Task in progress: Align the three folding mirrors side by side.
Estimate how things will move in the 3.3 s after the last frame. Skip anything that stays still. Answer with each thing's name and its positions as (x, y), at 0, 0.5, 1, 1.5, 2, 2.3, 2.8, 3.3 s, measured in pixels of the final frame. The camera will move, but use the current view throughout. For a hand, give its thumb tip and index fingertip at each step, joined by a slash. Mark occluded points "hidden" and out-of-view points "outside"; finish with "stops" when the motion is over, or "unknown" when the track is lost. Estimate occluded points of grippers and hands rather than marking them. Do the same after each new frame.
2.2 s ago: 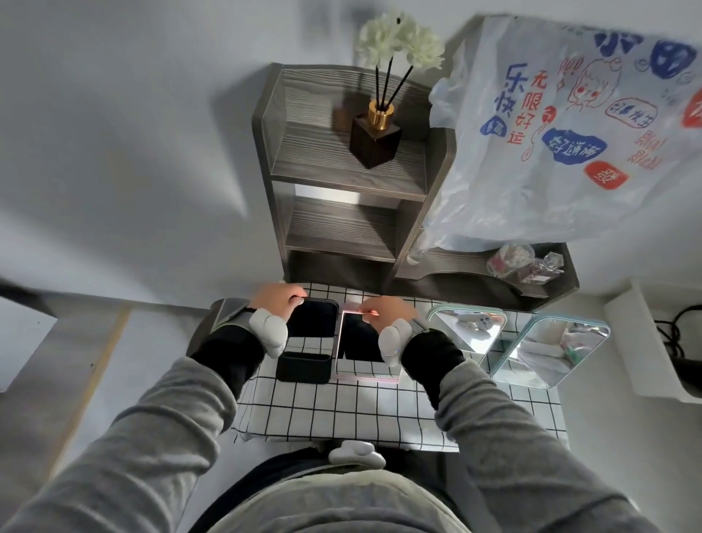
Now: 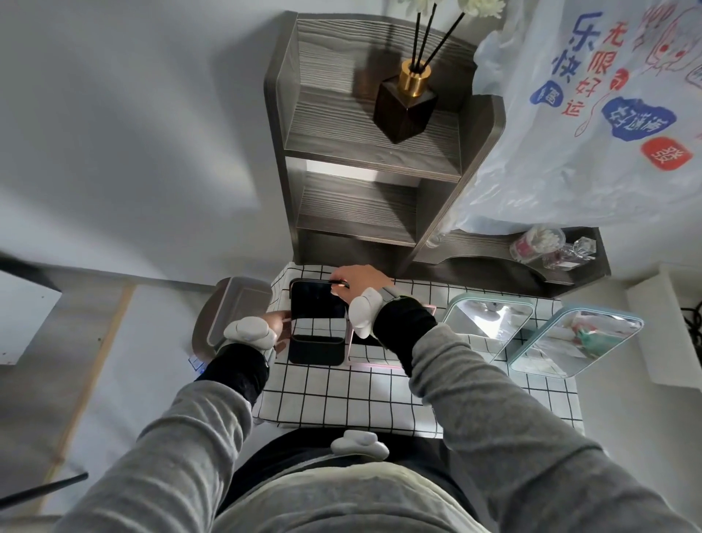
black folding mirror: (318, 320) (320, 316) (321, 311) (320, 303) (322, 322) (322, 324) (321, 328) (323, 331)
left hand: (289, 313)/(292, 319) (289, 349)/(286, 350) (297, 328)/(276, 336) (290, 350)/(293, 341) (288, 362)/(294, 354) (285, 365)/(290, 357) (288, 362)/(289, 353) (300, 367)/(296, 359)
right hand: (334, 286)/(331, 284) (337, 279)/(331, 278) (339, 275)/(333, 272) (351, 258)/(344, 256) (343, 286)/(338, 284) (344, 290)/(338, 286) (339, 296)/(335, 296) (338, 302)/(334, 294)

